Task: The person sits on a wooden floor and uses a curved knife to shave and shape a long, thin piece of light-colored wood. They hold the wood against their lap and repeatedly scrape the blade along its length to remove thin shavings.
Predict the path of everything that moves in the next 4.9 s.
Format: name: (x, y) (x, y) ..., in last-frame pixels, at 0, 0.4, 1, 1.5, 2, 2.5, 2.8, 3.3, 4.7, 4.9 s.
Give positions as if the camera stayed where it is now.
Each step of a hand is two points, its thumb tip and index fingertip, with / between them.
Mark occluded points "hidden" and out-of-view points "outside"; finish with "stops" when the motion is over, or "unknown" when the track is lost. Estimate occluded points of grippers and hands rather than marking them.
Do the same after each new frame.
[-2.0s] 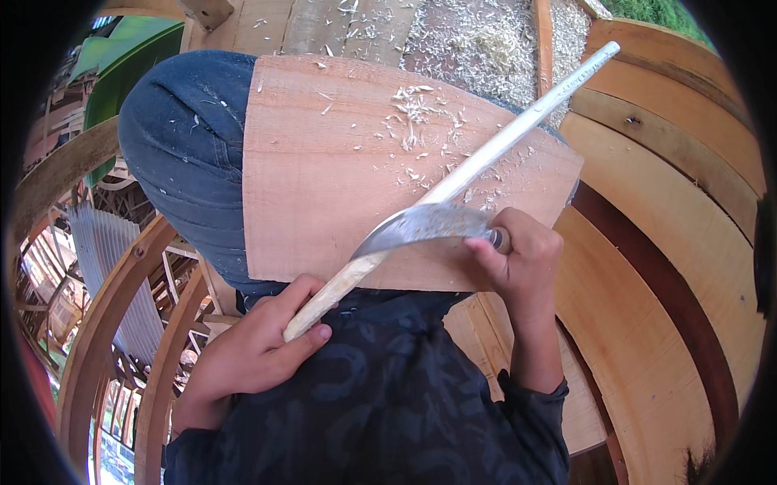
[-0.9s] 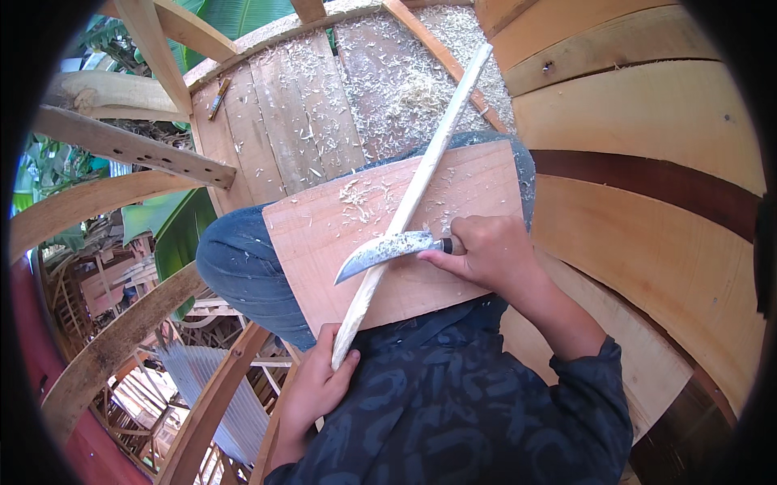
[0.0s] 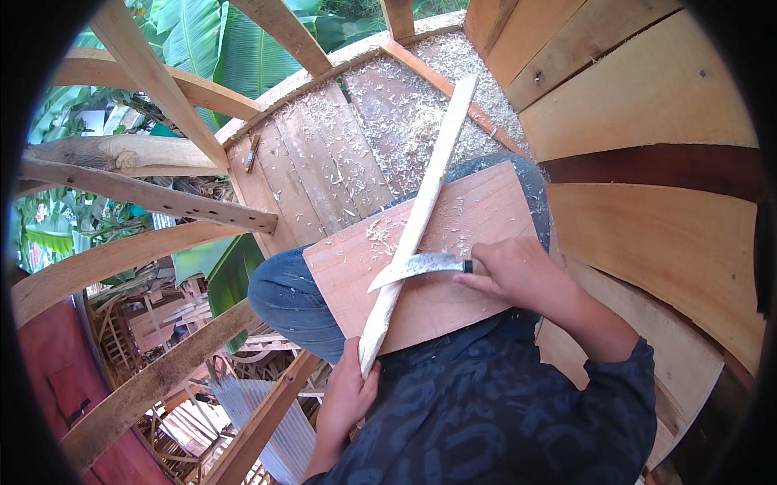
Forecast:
long pale wooden stick: (415, 226) (417, 223) (424, 228) (427, 220) (429, 217) (425, 221) (423, 220) (416, 224) (420, 216) (417, 215)
curved knife with wooden handle: (439, 262) (502, 150) (465, 206) (457, 239) (464, 235) (459, 248) (468, 221) (469, 215) (470, 223) (469, 216)
left hand: (377, 362)/(367, 342) (368, 361)/(362, 341) (324, 346)/(323, 321) (321, 346)/(321, 318) (319, 343)/(323, 313) (319, 342)/(324, 314) stops
right hand: (468, 253)/(499, 243) (500, 212)/(522, 215) (485, 262)/(481, 243) (483, 283)/(469, 265) (494, 273)/(487, 249) (490, 282)/(475, 265) (489, 267)/(476, 250) (489, 267)/(475, 254) (493, 263)/(482, 242) (485, 269)/(473, 249)

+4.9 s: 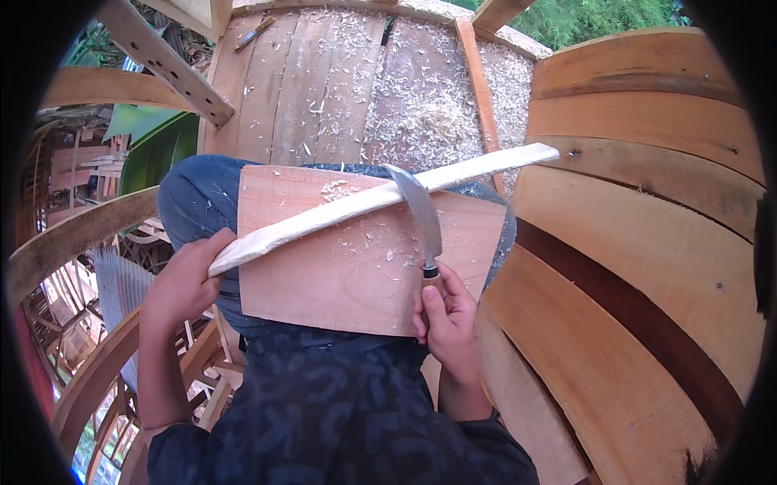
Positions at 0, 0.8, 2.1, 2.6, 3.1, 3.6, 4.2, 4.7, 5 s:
curved knife with wooden handle: (430, 232) (444, 228) (489, 214) (474, 212) (474, 206) (469, 208) (487, 211) (476, 207) (445, 222)
right hand: (417, 292)/(414, 264) (439, 279)/(433, 256) (472, 274)/(480, 249) (461, 265)/(465, 244) (464, 259)/(461, 239) (458, 263)/(454, 242) (472, 265)/(477, 242) (476, 255)/(488, 233) (458, 267)/(461, 243)

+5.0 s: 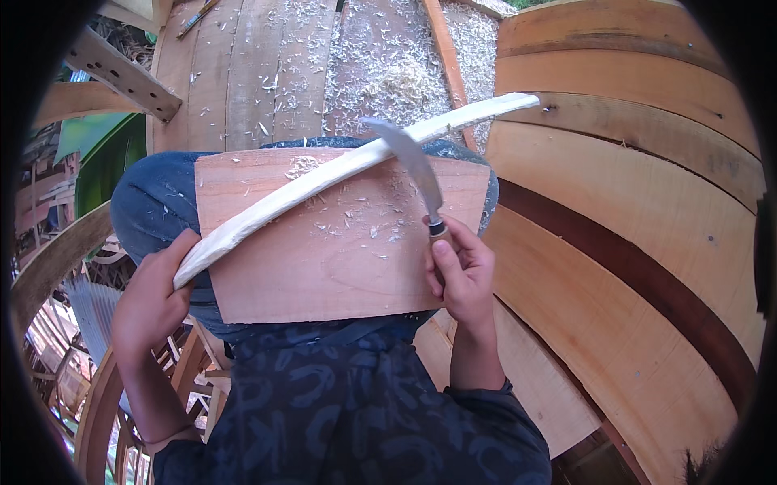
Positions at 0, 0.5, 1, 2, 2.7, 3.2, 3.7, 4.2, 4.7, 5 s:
curved knife with wooden handle: (427, 188) (457, 169) (454, 166) (493, 164) (525, 163) (461, 159) (533, 160) (453, 158) (439, 170) (436, 167)
right hand: (447, 234)/(446, 208) (460, 221)/(472, 200) (450, 223)/(447, 200) (476, 212)/(488, 195) (482, 211)/(478, 195) (438, 229)/(438, 210) (502, 202)/(498, 187) (453, 213)/(452, 196) (455, 221)/(453, 202) (441, 223)/(439, 206)

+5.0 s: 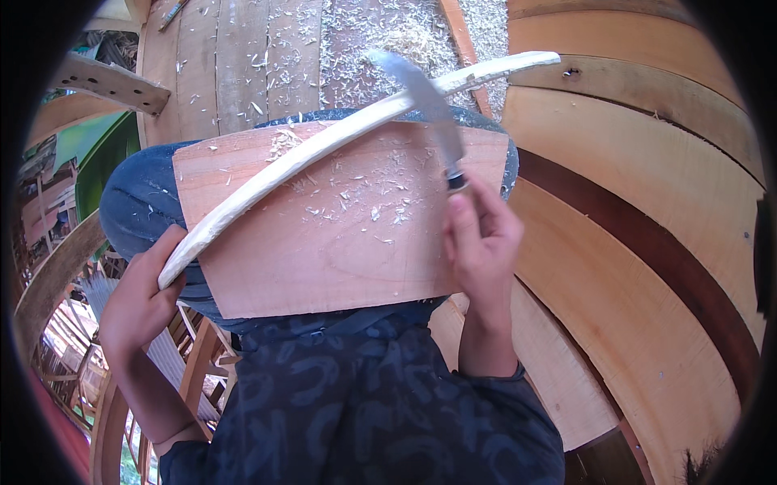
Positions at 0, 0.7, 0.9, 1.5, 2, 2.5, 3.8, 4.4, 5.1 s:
long pale wooden stick: (350, 127) (347, 125) (348, 123) (349, 125) (349, 124) (349, 122) (346, 107) (346, 112) (348, 114)
curved knife with wooden handle: (446, 136) (475, 129) (483, 120) (535, 118) (474, 122) (441, 134) (475, 112) (452, 124) (444, 119)
right hand: (453, 199)/(451, 180) (471, 197)/(470, 174) (473, 184)/(470, 165) (512, 168)/(528, 153) (478, 180)/(480, 163) (477, 179)/(482, 160) (472, 169)/(476, 158) (464, 178)/(464, 160) (475, 166)/(474, 152)

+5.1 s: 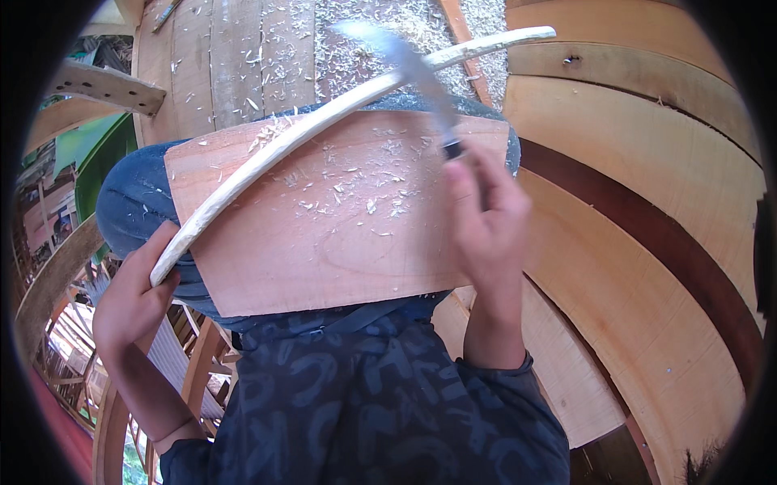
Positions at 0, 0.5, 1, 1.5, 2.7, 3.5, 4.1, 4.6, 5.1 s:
long pale wooden stick: (341, 107) (339, 108) (341, 110) (344, 115) (338, 114) (338, 114) (340, 117) (340, 114) (326, 135)
curved knife with wooden handle: (439, 107) (484, 91) (481, 91) (468, 115) (543, 91) (490, 98) (494, 97) (497, 98) (549, 142)
left hand: (171, 281)/(183, 235) (172, 283)/(182, 244) (171, 285)/(183, 236) (168, 286)/(178, 232) (167, 278)/(177, 238) (168, 284)/(178, 242) (165, 284)/(179, 243) (166, 283)/(180, 237) (186, 281)/(188, 252)
right hand: (473, 154)/(472, 140) (495, 149)/(507, 137) (481, 153)/(480, 140) (496, 166)/(495, 152) (534, 138)/(537, 129) (493, 153)/(490, 146) (493, 157)/(491, 152) (488, 160)/(483, 160) (530, 178)/(512, 188)

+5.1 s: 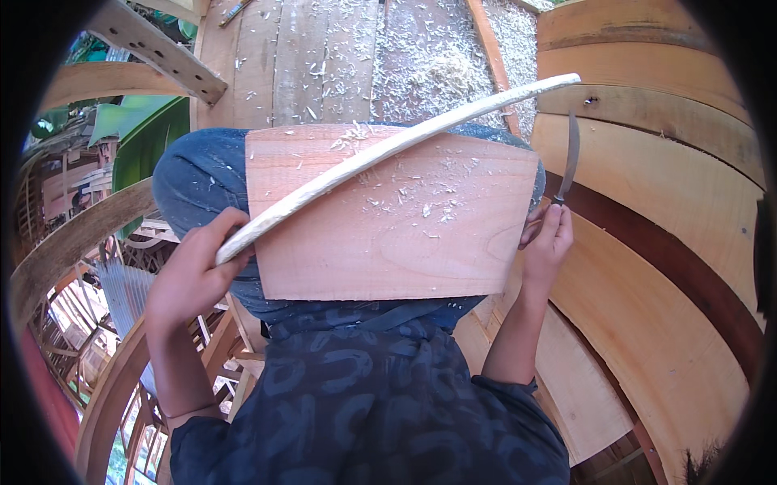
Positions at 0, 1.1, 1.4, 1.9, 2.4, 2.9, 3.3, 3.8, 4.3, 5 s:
long pale wooden stick: (388, 148) (306, 83) (420, 149) (449, 187) (441, 166) (438, 172) (436, 175) (436, 174) (438, 173) (442, 181)
curved knife with wooden handle: (569, 172) (542, 170) (526, 179) (443, 231) (439, 210) (431, 216) (427, 230) (552, 190) (557, 187) (516, 166)
pinkish plywood board: (388, 212) (362, 199) (365, 201) (362, 195) stops
left hand: (237, 257)/(244, 231) (209, 262)/(216, 234) (271, 276)/(261, 240) (337, 288)/(309, 257) (334, 284)/(299, 264) (339, 289)/(300, 265) (341, 290)/(302, 268) stops
right hand: (553, 203)/(537, 211) (518, 197)/(511, 203) (504, 203)/(510, 205) (452, 264)/(465, 254) (466, 232)/(481, 240) (453, 246)/(470, 254) (451, 256)/(472, 264) (538, 217)/(545, 233) (543, 217)/(548, 235) (511, 202)/(519, 226)

